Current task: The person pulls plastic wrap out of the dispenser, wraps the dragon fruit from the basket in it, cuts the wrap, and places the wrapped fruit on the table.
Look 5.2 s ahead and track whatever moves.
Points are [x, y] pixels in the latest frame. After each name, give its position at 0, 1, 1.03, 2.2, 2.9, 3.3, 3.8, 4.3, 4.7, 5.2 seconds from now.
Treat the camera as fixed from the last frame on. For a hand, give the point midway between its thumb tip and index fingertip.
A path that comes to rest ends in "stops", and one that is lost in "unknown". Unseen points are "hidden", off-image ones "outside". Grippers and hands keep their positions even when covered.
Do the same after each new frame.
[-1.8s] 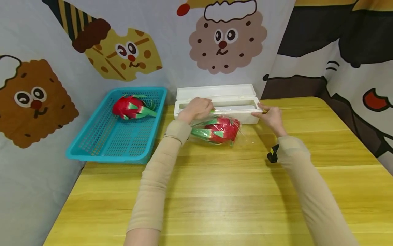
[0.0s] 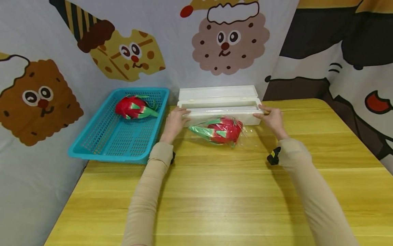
left hand: [192, 115] [197, 124] [197, 125] [202, 122] [204, 130] [204, 127] [203, 127] [204, 129] [204, 135] [203, 133]
right hand: [258, 109] [249, 129] [248, 129] [247, 125] [245, 126] [244, 123] [240, 120] [242, 126] [242, 129] [246, 129]

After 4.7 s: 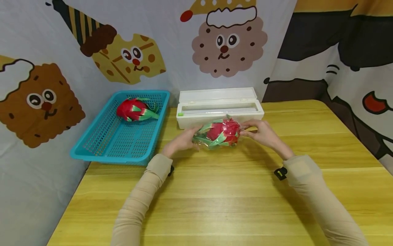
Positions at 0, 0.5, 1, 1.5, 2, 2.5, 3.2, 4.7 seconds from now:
left hand: [204, 136] [203, 135] [203, 134] [205, 130] [207, 132] [205, 129] [207, 130] [162, 120]
right hand: [241, 129] [245, 130] [242, 126] [243, 128] [243, 126] [235, 130] [237, 131] [227, 136]

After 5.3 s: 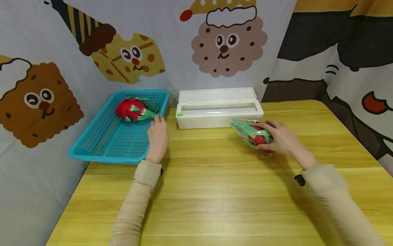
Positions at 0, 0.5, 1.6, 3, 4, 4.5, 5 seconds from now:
dragon fruit in plastic wrap: [258, 136] [290, 134] [313, 134] [319, 136] stops
left hand: [161, 119] [162, 119] [167, 118] [186, 108] [188, 106] [189, 105] [189, 102]
right hand: [259, 136] [290, 131] [315, 125] [252, 107] [248, 108] [250, 103] [249, 101]

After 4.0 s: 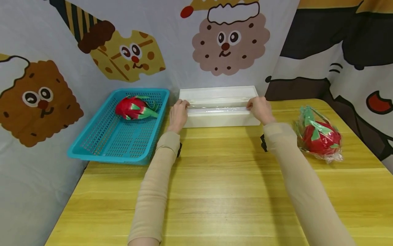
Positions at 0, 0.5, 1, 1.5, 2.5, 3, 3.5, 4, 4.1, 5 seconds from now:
clear plastic wrap sheet: [219, 109] [219, 106] [219, 106] [219, 105] [220, 101] [220, 98] [220, 96] [221, 93] [220, 93] [222, 88]
left hand: [189, 104] [189, 104] [190, 101] [189, 98] [186, 92] [185, 88] [184, 83] [183, 78] [183, 77] [181, 68]
right hand: [249, 107] [252, 102] [251, 100] [253, 97] [256, 90] [258, 85] [260, 81] [262, 76] [263, 76] [266, 66]

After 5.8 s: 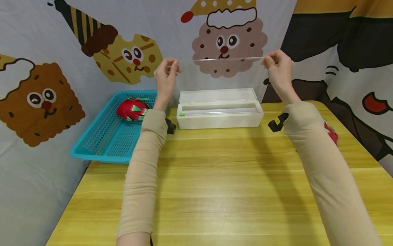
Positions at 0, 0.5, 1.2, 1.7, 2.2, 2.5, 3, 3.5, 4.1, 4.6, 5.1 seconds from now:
clear plastic wrap sheet: [221, 85] [222, 81] [222, 76] [222, 72] [223, 68] [223, 66] [223, 62] [224, 59] [229, 89] [229, 134] [229, 162]
left hand: [178, 61] [177, 54] [175, 44] [173, 38] [171, 30] [168, 26] [166, 18] [164, 14] [164, 75] [169, 154] [181, 197]
right hand: [267, 57] [271, 50] [277, 38] [280, 30] [285, 21] [288, 15] [293, 4] outside [319, 64] [314, 146] [295, 191]

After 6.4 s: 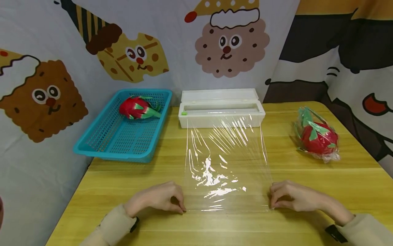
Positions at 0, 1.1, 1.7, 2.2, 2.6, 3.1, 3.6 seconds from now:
left hand: [184, 215] [191, 198] [181, 157] [141, 93] [135, 103] [134, 108] [135, 108]
right hand: [274, 210] [266, 188] stops

